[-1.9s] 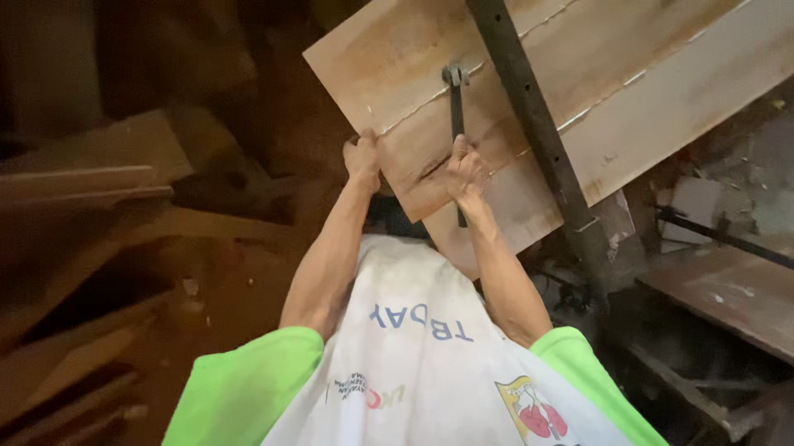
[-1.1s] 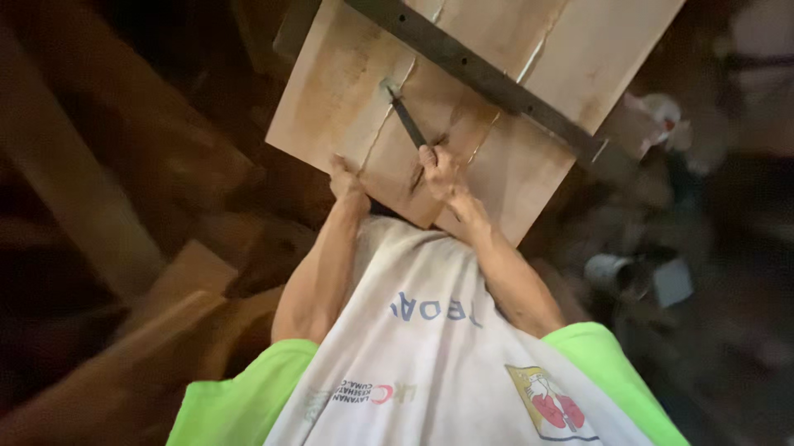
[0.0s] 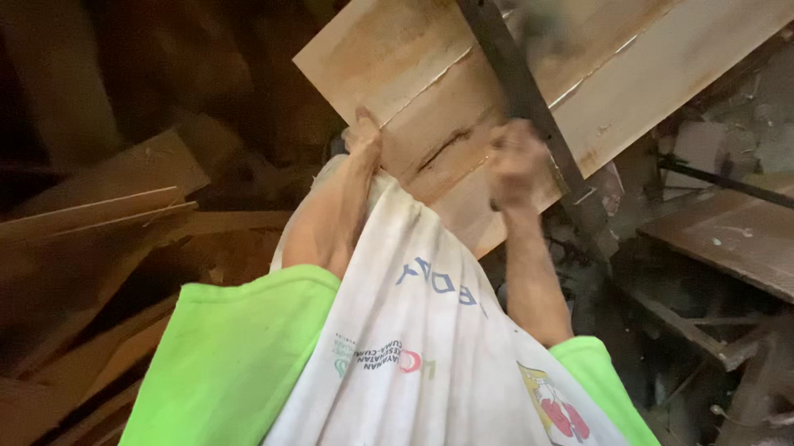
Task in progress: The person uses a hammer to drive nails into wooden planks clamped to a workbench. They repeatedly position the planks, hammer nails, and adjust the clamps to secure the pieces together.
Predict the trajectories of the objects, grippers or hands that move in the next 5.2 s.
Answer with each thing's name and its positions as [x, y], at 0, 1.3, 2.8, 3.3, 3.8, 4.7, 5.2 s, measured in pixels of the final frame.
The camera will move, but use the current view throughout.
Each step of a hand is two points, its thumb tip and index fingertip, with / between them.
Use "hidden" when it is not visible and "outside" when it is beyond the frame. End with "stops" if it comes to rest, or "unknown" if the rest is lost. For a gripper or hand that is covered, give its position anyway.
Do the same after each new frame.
claw hammer with black handle: [527, 87] [519, 84] [488, 205] [456, 216] [454, 210] [462, 177] [466, 187]
left hand: [359, 103]/[351, 131] [366, 106]/[347, 135] [380, 118]/[378, 122] [419, 167]/[421, 172] [417, 163]/[427, 174] [415, 168]/[416, 173] [409, 201]/[393, 193]
right hand: [494, 140]/[484, 155] [496, 146]/[492, 150] [484, 226]/[465, 239] [457, 236]/[444, 246] [452, 234]/[442, 241] [486, 220]/[492, 218] [550, 296]/[554, 302]

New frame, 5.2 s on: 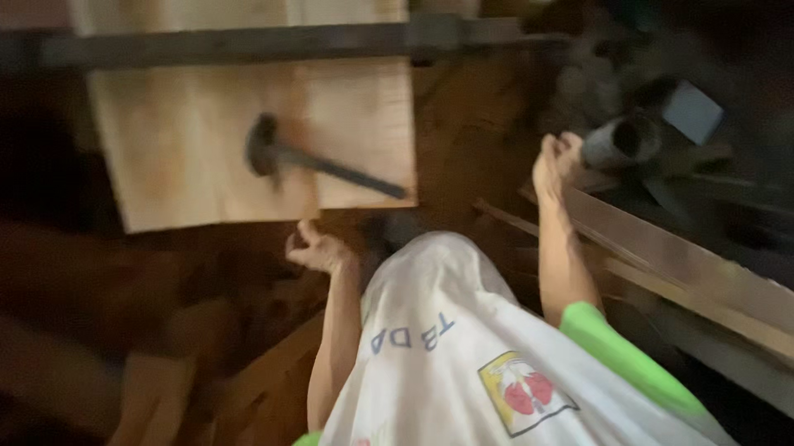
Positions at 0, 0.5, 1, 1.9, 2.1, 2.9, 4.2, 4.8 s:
metal clamp handle rod: hidden hidden [531, 86] [550, 117] [555, 108] [614, 81] outside outside
left hand: [307, 222]/[302, 227] [494, 127]/[484, 109] [541, 27]/[523, 22] [525, 40]/[509, 32] [515, 34]/[489, 22] [502, 5]/[498, 4] [527, 25]/[521, 35] [530, 11]/[524, 2]
right hand: [549, 133]/[566, 130] [518, 74]/[545, 45] [509, 121]/[503, 118] [539, 164]/[550, 133] [537, 182]/[549, 158] [610, 139]/[609, 161] outside outside

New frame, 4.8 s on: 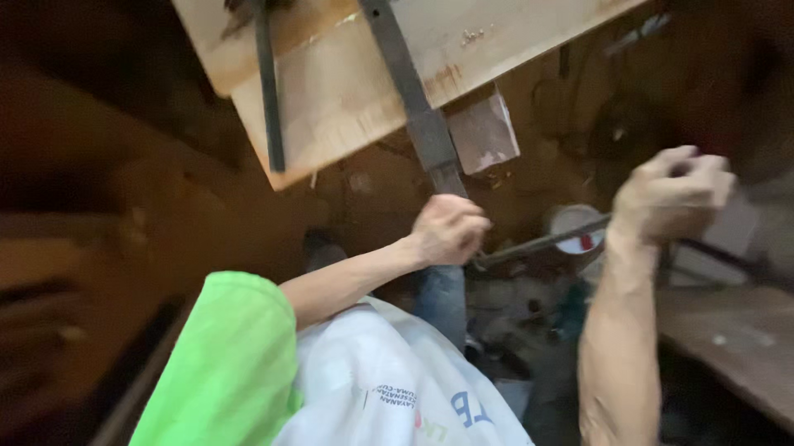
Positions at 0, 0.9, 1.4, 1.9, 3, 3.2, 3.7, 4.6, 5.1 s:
metal clamp handle rod: [561, 235] [551, 236] [541, 223] [533, 223] [511, 238] [506, 236] [498, 237] [465, 267] [445, 274]
left hand: [478, 230]/[480, 221] [492, 239]/[482, 245] [489, 242]/[477, 252] [453, 235]/[479, 220] [446, 248]/[488, 242] [447, 256]/[476, 250] [461, 250]/[477, 245] [426, 251]/[448, 242] [366, 265]/[401, 263]
right hand: [682, 168]/[674, 178] [621, 149]/[633, 173] [592, 154]/[600, 161] [577, 157]/[587, 169] [553, 174]/[567, 181] [557, 169]/[564, 175] [528, 168]/[530, 173] [487, 208]/[485, 213] [487, 224]/[475, 224]

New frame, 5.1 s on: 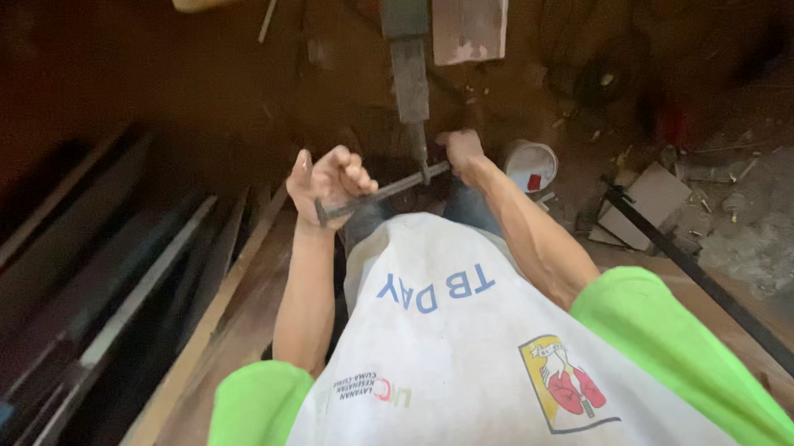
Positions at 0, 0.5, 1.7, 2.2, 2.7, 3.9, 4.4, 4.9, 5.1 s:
metal clamp handle rod: [390, 190] [392, 190] [423, 193] [416, 238] [416, 222] [433, 198] [455, 177] [450, 191] [456, 187]
left hand: [298, 158]/[341, 166] [295, 143]/[346, 155] [377, 171]/[394, 170] [392, 150]/[387, 153] [442, 179]/[439, 164] [448, 184]/[472, 177] [452, 171]/[449, 175] [448, 165]/[440, 172] [441, 169]/[419, 178]
right hand: [450, 147]/[437, 143] [450, 143]/[440, 142] [413, 134]/[415, 132] [418, 252]/[414, 247] [390, 272]/[396, 271] [472, 244]/[465, 242] unknown

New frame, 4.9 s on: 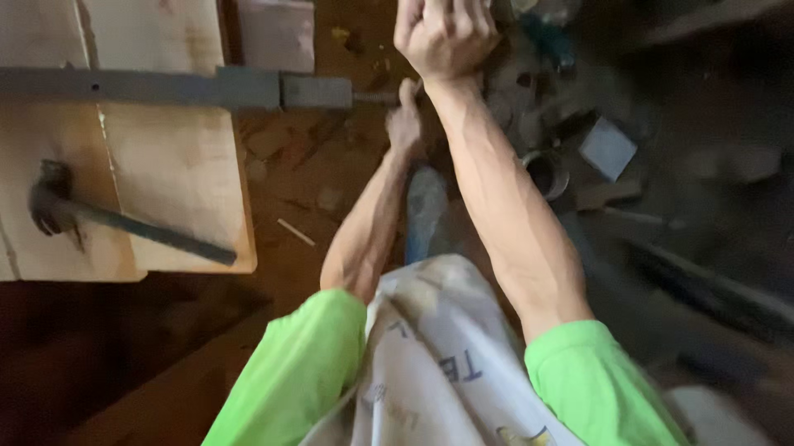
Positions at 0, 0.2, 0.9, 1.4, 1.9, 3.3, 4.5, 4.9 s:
claw hammer with black handle: [130, 225] [130, 225] [130, 225] [130, 225] [108, 230] [169, 241] [59, 238] [48, 243]
metal clamp handle rod: [419, 85] [420, 81] [433, 57] [404, 57] [404, 57] hidden hidden hidden
left hand: [406, 91]/[418, 104] [408, 99]/[421, 126] [408, 144]/[397, 142] [220, 288]/[240, 288] [130, 270]/[154, 270] [150, 257]/[163, 265] [20, 266]/[45, 272] [29, 271]/[73, 252]
right hand: outside outside outside [261, 245]/[259, 232] [156, 271]/[137, 238] [164, 271]/[185, 257] [34, 259]/[76, 243] [30, 260]/[75, 248]

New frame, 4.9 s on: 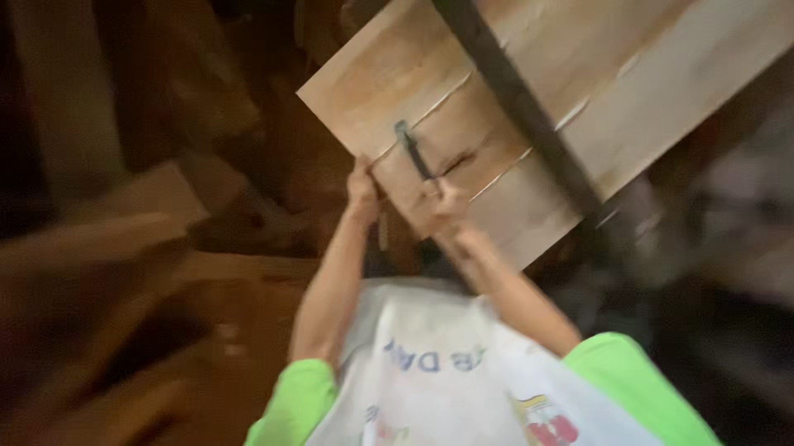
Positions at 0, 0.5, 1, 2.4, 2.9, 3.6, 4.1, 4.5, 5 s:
claw hammer with black handle: [421, 167] [410, 175] [409, 173] [497, 185] [423, 167] [425, 153] [395, 145] [402, 176] [486, 265]
left hand: [362, 153]/[383, 161] [367, 144]/[387, 156] [367, 144]/[385, 154] [360, 138]/[377, 170] [362, 138]/[380, 170] [365, 128]/[384, 159] [359, 129]/[379, 161] [366, 138]/[378, 161] [427, 195]/[427, 205]
right hand: [427, 179]/[430, 185] [408, 193]/[411, 205] [406, 196]/[405, 211] [445, 217]/[426, 213] [429, 186]/[422, 212] [436, 171]/[433, 194] [403, 182]/[408, 208] [408, 201]/[406, 222] [469, 292]/[445, 296]

